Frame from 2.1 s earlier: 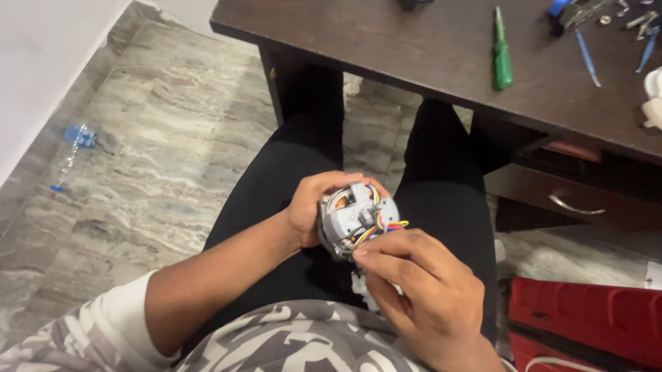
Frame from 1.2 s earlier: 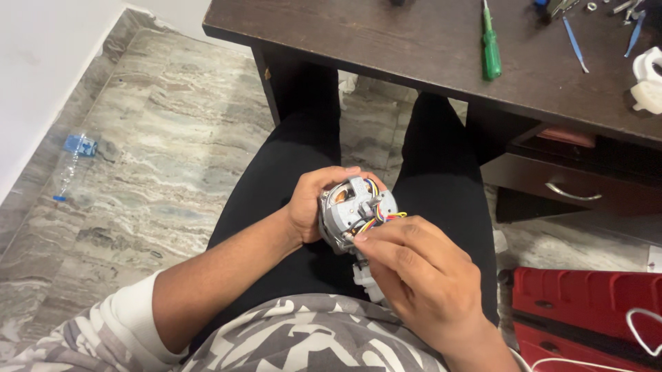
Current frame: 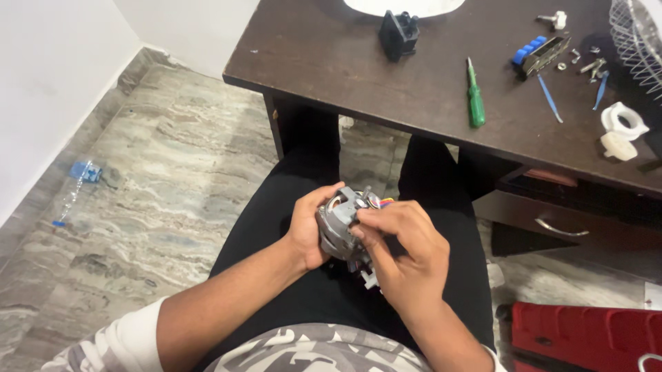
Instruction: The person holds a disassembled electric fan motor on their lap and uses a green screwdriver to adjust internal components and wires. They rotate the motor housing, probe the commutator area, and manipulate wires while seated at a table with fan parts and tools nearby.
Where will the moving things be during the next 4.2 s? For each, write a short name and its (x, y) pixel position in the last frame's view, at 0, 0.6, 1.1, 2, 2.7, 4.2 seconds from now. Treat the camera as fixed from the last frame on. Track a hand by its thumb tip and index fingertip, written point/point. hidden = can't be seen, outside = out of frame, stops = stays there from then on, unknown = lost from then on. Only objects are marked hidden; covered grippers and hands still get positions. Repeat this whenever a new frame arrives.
right hand: (354, 225)/(364, 213) (353, 211)/(357, 194) (365, 210)/(367, 199) (365, 214)/(374, 208) (377, 204)/(376, 193) (353, 260)/(367, 202)

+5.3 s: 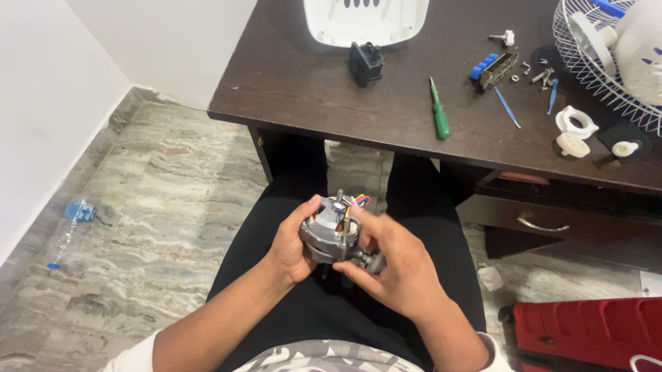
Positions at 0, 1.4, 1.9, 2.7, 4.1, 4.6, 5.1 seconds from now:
grey fan motor with colored wires: (333, 230) (339, 234) (342, 239) (342, 241) (345, 240) (362, 226) (367, 219)
left hand: (314, 196)/(341, 204) (343, 254)/(354, 213) (347, 263)/(356, 215) (346, 265)/(356, 216) (314, 191)/(327, 178) (335, 204)/(316, 188) (362, 222)/(374, 234)
right hand: (339, 270)/(352, 207) (359, 264)/(358, 235) (367, 244)/(354, 226) (356, 249)/(344, 228) (371, 232)/(349, 223) (384, 221)/(374, 225) (372, 233)/(373, 213)

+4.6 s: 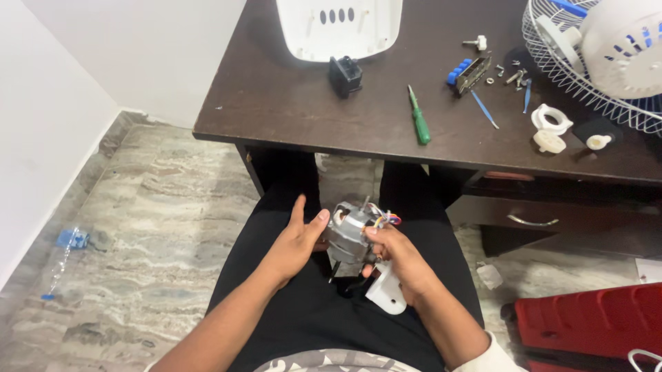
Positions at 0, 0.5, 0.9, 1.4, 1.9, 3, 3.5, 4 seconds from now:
grey fan motor with colored wires: (351, 235) (354, 227) (338, 221) (335, 221) (340, 232) (348, 241) stops
green screwdriver: (419, 119) (419, 119) (419, 119) (419, 119) (457, 130) (379, 234) (377, 235) (382, 232)
left hand: (322, 215)/(304, 200) (348, 232)/(363, 242) (320, 205)/(348, 209) (321, 209)/(339, 205) (330, 215)/(343, 213) (343, 216)/(354, 223) (344, 216)/(355, 225) (349, 218)/(357, 228)
right hand: (371, 228)/(362, 233) (359, 241)/(360, 222) (340, 249)/(357, 211) (447, 140)/(470, 113) (460, 142)/(464, 152) (386, 236)/(392, 214) (383, 236)/(391, 217) (372, 235)/(395, 209)

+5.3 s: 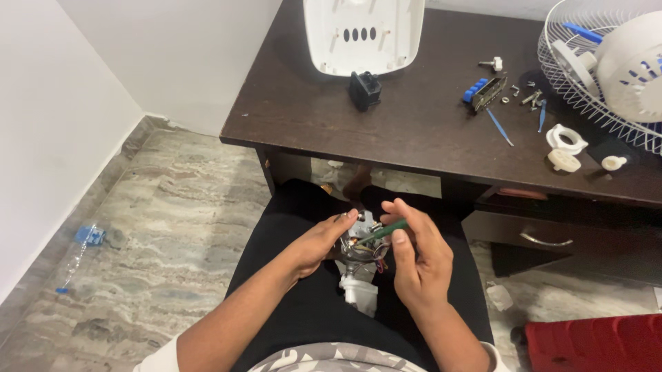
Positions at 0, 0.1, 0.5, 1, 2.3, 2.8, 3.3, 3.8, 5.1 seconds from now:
green screwdriver: (383, 231) (382, 234) (383, 230) (374, 232) (381, 232) (380, 233) (378, 231) (377, 233) (371, 238)
left hand: (353, 210)/(363, 222) (353, 210)/(363, 223) (348, 208)/(365, 224) (339, 202)/(366, 221) stops
right hand: (394, 233)/(396, 210) (391, 234)/(395, 210) (398, 234)/(407, 195) (385, 235)/(388, 209) (388, 230)/(397, 206) (392, 237)/(396, 210) (392, 233)/(393, 211) (390, 236)/(393, 218) (376, 235)/(393, 230)

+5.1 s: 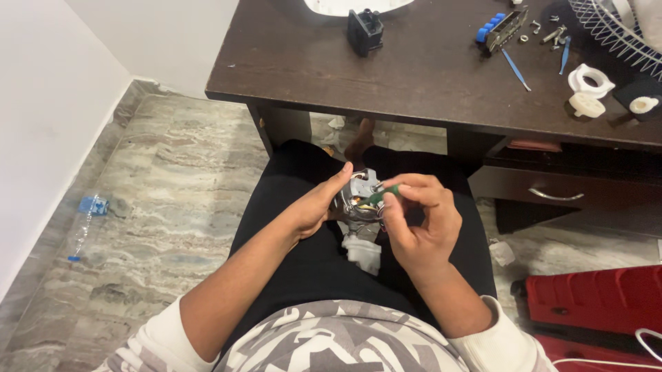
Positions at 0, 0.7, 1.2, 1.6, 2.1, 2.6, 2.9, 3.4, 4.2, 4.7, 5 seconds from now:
green screwdriver: (380, 195) (380, 197) (392, 199) (395, 193) (393, 195) (393, 192) (385, 192) (388, 194) (383, 196) (386, 195) (380, 192)
right hand: (385, 193)/(404, 186) (375, 197)/(383, 173) (381, 196)/(389, 168) (377, 195)/(396, 167) (376, 193)/(394, 170) (388, 192)/(406, 172) (391, 195)/(402, 172) (390, 190)/(401, 161) (390, 200)/(394, 170) (385, 197)/(395, 170) (386, 198)/(389, 168)

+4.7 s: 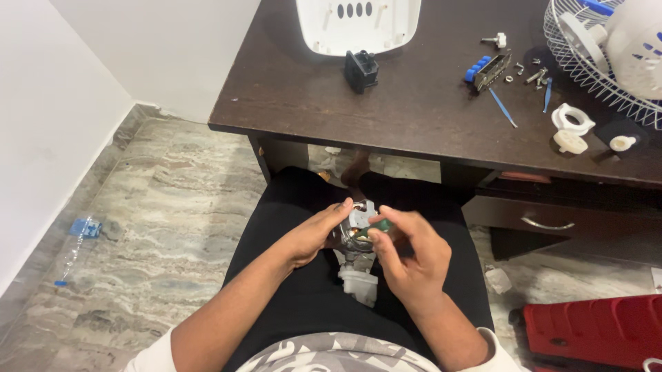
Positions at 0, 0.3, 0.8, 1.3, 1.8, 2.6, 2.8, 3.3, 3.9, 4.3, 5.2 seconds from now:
grey fan motor with colored wires: (356, 229) (355, 232) (355, 231) (357, 230) (356, 232) (357, 231) (356, 232) (353, 232) (360, 237) (360, 247) (366, 251)
green screwdriver: (376, 226) (371, 224) (370, 232) (378, 233) (375, 231) (381, 231) (375, 228) (368, 225) (382, 258) (381, 284) (384, 284)
left hand: (347, 199)/(362, 212) (346, 200)/(362, 212) (345, 200)/(360, 212) (345, 201)/(362, 214) (347, 201)/(361, 214) (347, 200)/(362, 216) (347, 200)/(361, 215) (348, 201)/(361, 216) (359, 222)/(357, 218) (375, 245)/(347, 223) (391, 242)/(362, 224)
right hand: (376, 228)/(385, 202) (377, 229)/(380, 201) (377, 236)/(375, 207) (374, 233)/(383, 212) (374, 236)/(383, 205) (365, 233)/(379, 203) (378, 233)/(384, 202) (365, 232)/(370, 207) (385, 271)/(392, 255) (395, 308)/(395, 284) (395, 286)/(385, 283)

